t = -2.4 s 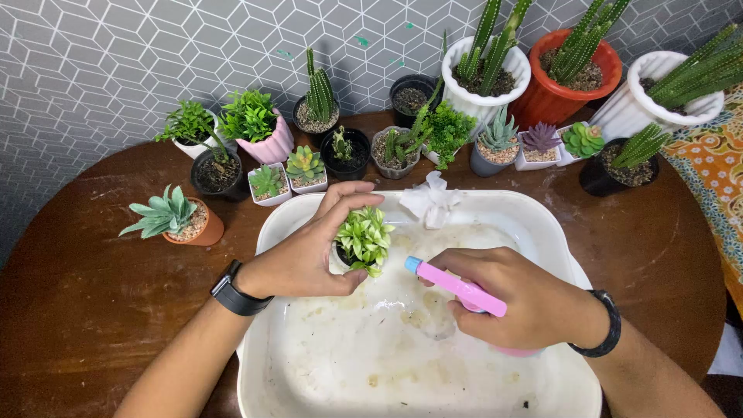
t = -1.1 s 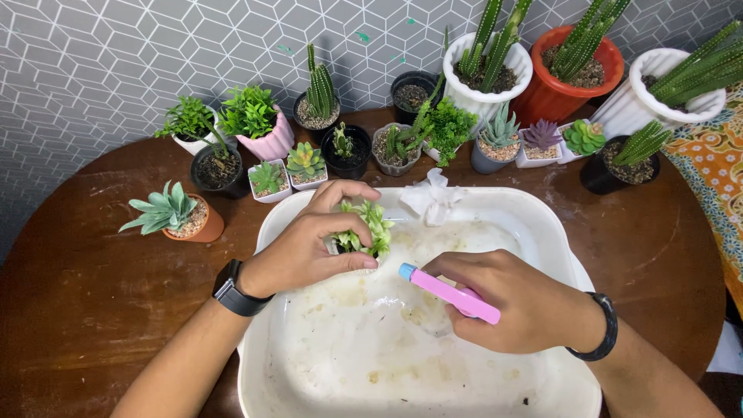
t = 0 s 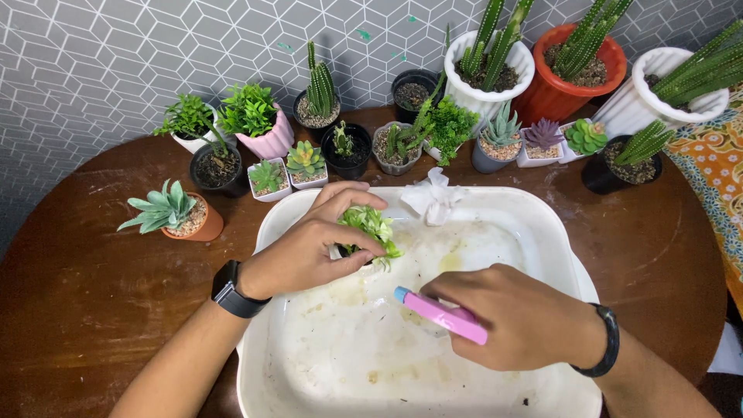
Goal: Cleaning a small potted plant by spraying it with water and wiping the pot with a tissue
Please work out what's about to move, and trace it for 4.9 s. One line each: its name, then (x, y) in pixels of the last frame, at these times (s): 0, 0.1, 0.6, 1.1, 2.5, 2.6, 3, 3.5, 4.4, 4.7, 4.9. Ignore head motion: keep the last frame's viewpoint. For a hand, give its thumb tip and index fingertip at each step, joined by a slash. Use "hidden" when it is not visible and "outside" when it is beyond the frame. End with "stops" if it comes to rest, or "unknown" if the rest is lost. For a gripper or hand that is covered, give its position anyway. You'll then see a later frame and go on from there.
pink spray bottle with blue nozzle: (462, 326) (459, 326) (457, 326) (457, 322) (454, 319) (453, 319) (461, 317) (496, 307) (496, 293) (499, 296) (501, 297)
left hand: (372, 254)/(382, 261) (375, 254)/(374, 259) (379, 263)/(354, 257) (382, 261)/(350, 249) (327, 250)/(369, 239) (321, 249)/(371, 238) (325, 258)/(350, 257) (345, 298)/(360, 286) (337, 290)/(346, 174) (350, 286)/(360, 167) (353, 277)/(363, 167)
right hand: (460, 334)/(434, 314) (456, 331)/(432, 311) (450, 333)/(441, 313) (444, 326)/(425, 299) (444, 326)/(425, 300) (442, 325)/(425, 302) (446, 321)/(425, 300) (446, 301)/(439, 292) (459, 284)/(427, 279) (462, 287)/(424, 281) (465, 288)/(423, 280)

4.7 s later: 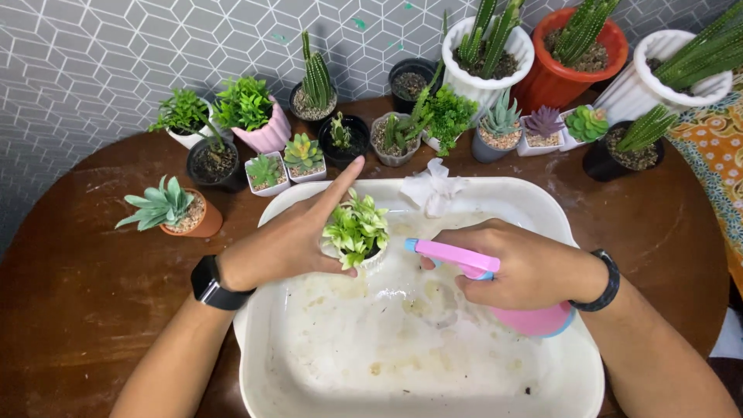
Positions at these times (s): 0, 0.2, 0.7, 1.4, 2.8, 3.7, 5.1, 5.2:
small leafy plant in white ribbed pot: (356, 233) (355, 230) (310, 176) (333, 182) (358, 215) (361, 207) (346, 200) (347, 201)
pink spray bottle with blue nozzle: (502, 287) (504, 288) (483, 273) (481, 278) (485, 281) (487, 277) (481, 290) (481, 289)
left hand: (351, 281)/(359, 159) (354, 271)/(362, 160) (280, 182)/(297, 137) (357, 230)/(350, 171) (378, 240)/(362, 174) (372, 241)/(362, 164) (376, 237)/(351, 173) (376, 236)/(352, 176)
right hand: (465, 279)/(426, 274) (468, 280)/(425, 273) (473, 268)/(424, 254) (442, 289)/(414, 250) (442, 272)/(417, 255) (452, 263)/(429, 250) (435, 297)/(422, 278) (434, 293)/(426, 277)

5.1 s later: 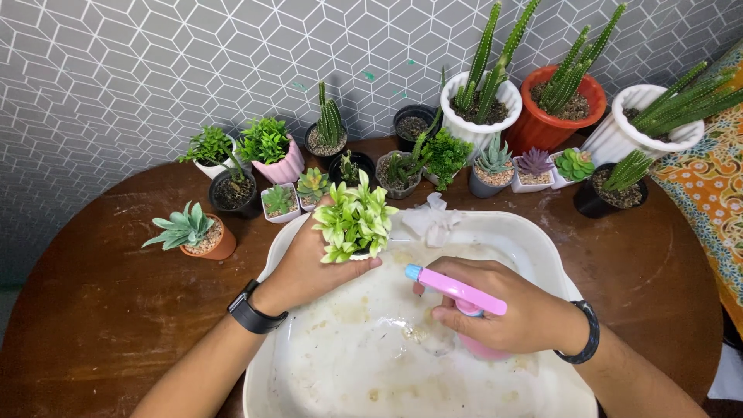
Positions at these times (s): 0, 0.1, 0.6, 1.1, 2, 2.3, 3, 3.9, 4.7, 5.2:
small leafy plant in white ribbed pot: (354, 225) (355, 226) (362, 230) (369, 237) (373, 241) (363, 228) (362, 230) (358, 227) (332, 211) (361, 223)
left hand: (379, 260)/(359, 203) (379, 259)/(360, 205) (378, 257)/(364, 192) (382, 259)/(372, 199) (382, 265)/(379, 207) (380, 264)/(367, 204) (381, 268)/(369, 201) (378, 264)/(361, 198) (362, 253)/(363, 199) (377, 260)/(358, 198)
right hand: (431, 315)/(420, 298) (430, 312)/(424, 298) (433, 317)/(407, 289) (430, 302)/(427, 288) (434, 311)/(416, 296) (436, 314)/(417, 294) (435, 312)/(414, 294) (433, 316)/(416, 293) (429, 303)/(424, 289) (434, 316)/(411, 292)

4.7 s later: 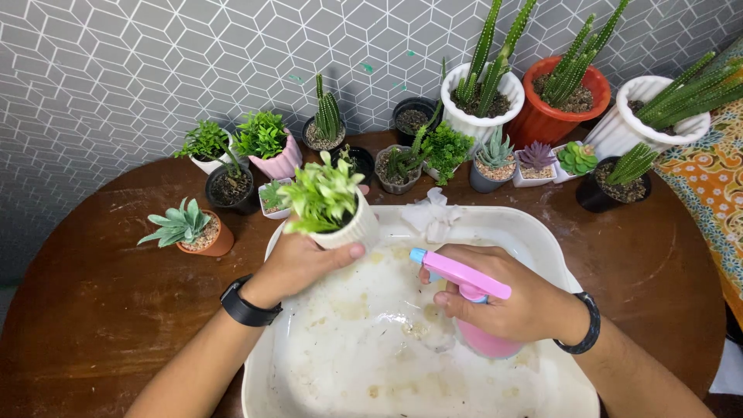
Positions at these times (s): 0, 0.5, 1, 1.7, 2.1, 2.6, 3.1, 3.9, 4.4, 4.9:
small leafy plant in white ribbed pot: (331, 207) (361, 219) (358, 226) (353, 220) (359, 230) (355, 228) (354, 227) (358, 235) (359, 223) (354, 221)
left hand: (361, 249)/(362, 194) (377, 256)/(357, 193) (377, 259)/(349, 200) (379, 263)/(361, 194) (376, 267)/(373, 195) (378, 262)/(355, 191) (376, 261)/(357, 195) stops
right hand: (430, 300)/(424, 285) (435, 313)/(412, 289) (446, 292)/(434, 280) (434, 305)/(413, 285) (434, 311)/(413, 290) (437, 309)/(422, 294) (438, 278)/(447, 282) (441, 291)/(431, 286) (432, 289)/(418, 263) (433, 307)/(425, 288)

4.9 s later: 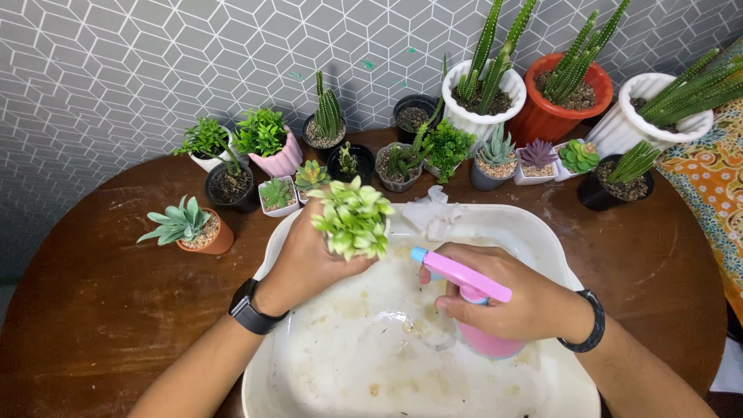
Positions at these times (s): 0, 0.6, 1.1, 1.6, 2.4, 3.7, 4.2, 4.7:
small leafy plant in white ribbed pot: (353, 219) (362, 223) (364, 221) (371, 242) (330, 207) (332, 213) (347, 205) (352, 218)
left hand: (375, 254)/(348, 190) (382, 260)/(357, 207) (384, 257)/(358, 195) (385, 279)/(368, 205) (338, 228)/(339, 187) (359, 253)/(363, 196) (370, 247)/(365, 204) (375, 262)/(352, 190)
right hand: (433, 306)/(425, 287) (433, 311)/(415, 291) (434, 306)/(431, 297) (437, 295)/(418, 278) (435, 282)/(424, 264) (431, 298)/(419, 279) (430, 301)/(416, 279) (443, 300)/(433, 293)

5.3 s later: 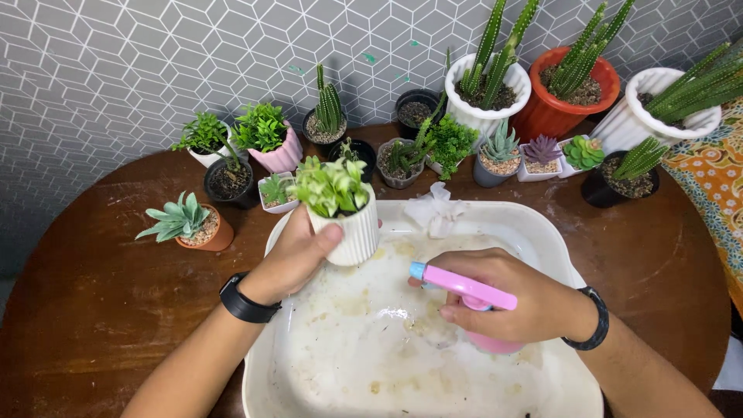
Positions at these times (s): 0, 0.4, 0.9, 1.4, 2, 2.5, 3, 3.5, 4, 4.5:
small leafy plant in white ribbed pot: (338, 209) (346, 214) (360, 230) (343, 210) (328, 202) (337, 203) (336, 201) (355, 214) (348, 207) (359, 219)
left hand: (340, 222)/(348, 191) (370, 243)/(366, 197) (372, 257)/(362, 194) (361, 239)/(357, 191) (332, 217)/(344, 183) (355, 230)/(351, 182) (351, 230)/(355, 189) (372, 249)/(374, 197) (367, 242)/(362, 197) (376, 252)/(362, 187)
right hand: (439, 304)/(418, 284) (442, 284)/(441, 279) (442, 309)/(423, 289) (441, 291)/(425, 276) (442, 295)/(438, 290) (439, 309)/(419, 286) (437, 295)/(421, 271) (441, 292)/(445, 291) (438, 300)/(419, 279) (439, 283)/(448, 280)

